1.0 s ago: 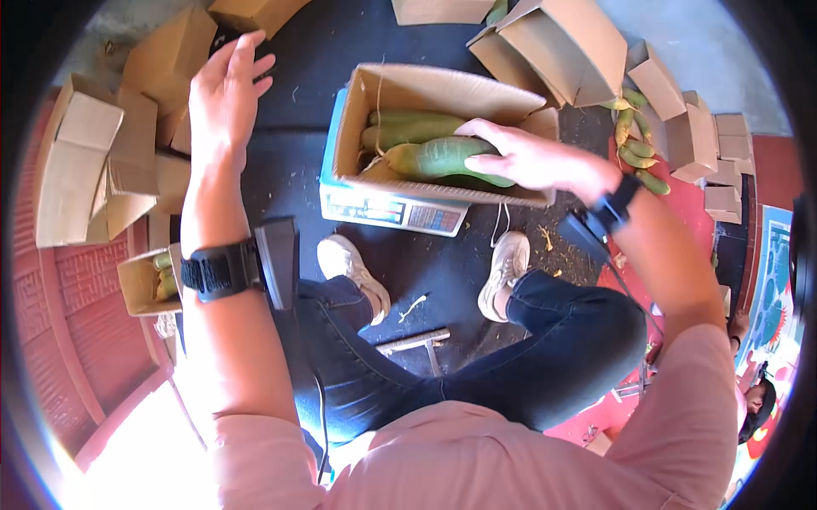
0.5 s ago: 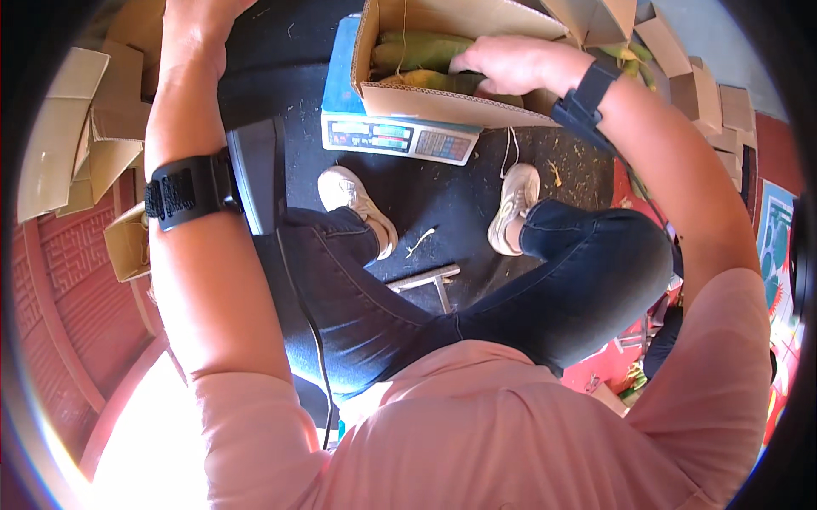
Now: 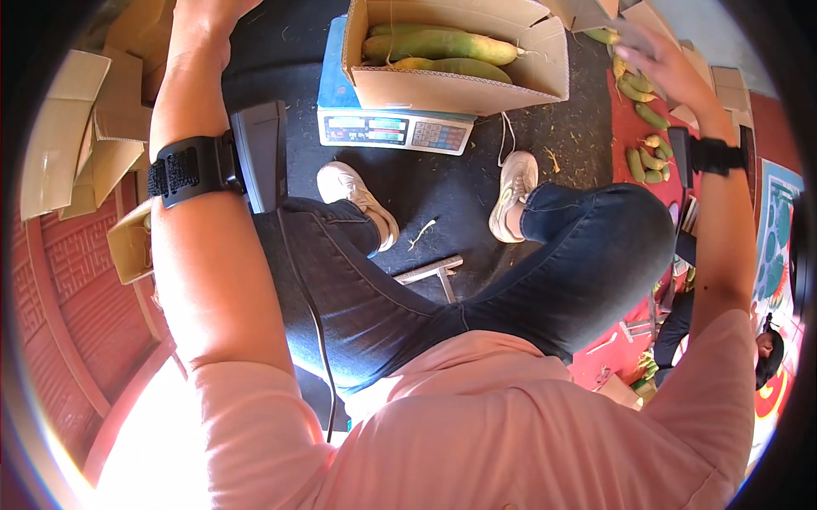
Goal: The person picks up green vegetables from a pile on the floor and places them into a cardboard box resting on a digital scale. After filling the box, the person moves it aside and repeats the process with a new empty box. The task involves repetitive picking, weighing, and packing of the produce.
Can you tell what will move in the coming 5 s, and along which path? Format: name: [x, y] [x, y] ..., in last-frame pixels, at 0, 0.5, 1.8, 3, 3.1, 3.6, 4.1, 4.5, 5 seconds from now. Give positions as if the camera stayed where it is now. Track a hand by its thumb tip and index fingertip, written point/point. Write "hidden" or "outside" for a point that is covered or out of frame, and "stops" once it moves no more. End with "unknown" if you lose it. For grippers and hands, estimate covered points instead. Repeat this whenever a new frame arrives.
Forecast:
open cardboard box of large green gourds: [453, 54] [453, 54] [351, 91] [157, 374] [157, 374] [157, 374] [157, 374] [157, 374] hidden
large green gourd with a yellow tip: [452, 69] [452, 69] [376, 121] [220, 362] [220, 362] [220, 362] [220, 362] [220, 362] hidden
open cardboard box of yellow-green gourds: [133, 242] [133, 242] [133, 242] [133, 242] [133, 242] [163, 242] [182, 287] [227, 327] [272, 363]
left hand: outside outside [278, 171]/[276, 184] [177, 331]/[156, 325] [172, 303]/[147, 296] [191, 250]/[187, 255] [221, 331]/[221, 334] [281, 372]/[281, 374] [313, 399]/[310, 398]
right hand: [619, 51]/[611, 25] [640, 112]/[638, 90] [486, 49]/[477, 47] [210, 210]/[183, 189] [207, 186]/[180, 160] [472, 61]/[448, 18] [506, 47]/[485, 6] [505, 54]/[483, 12] [488, 100]/[462, 48]

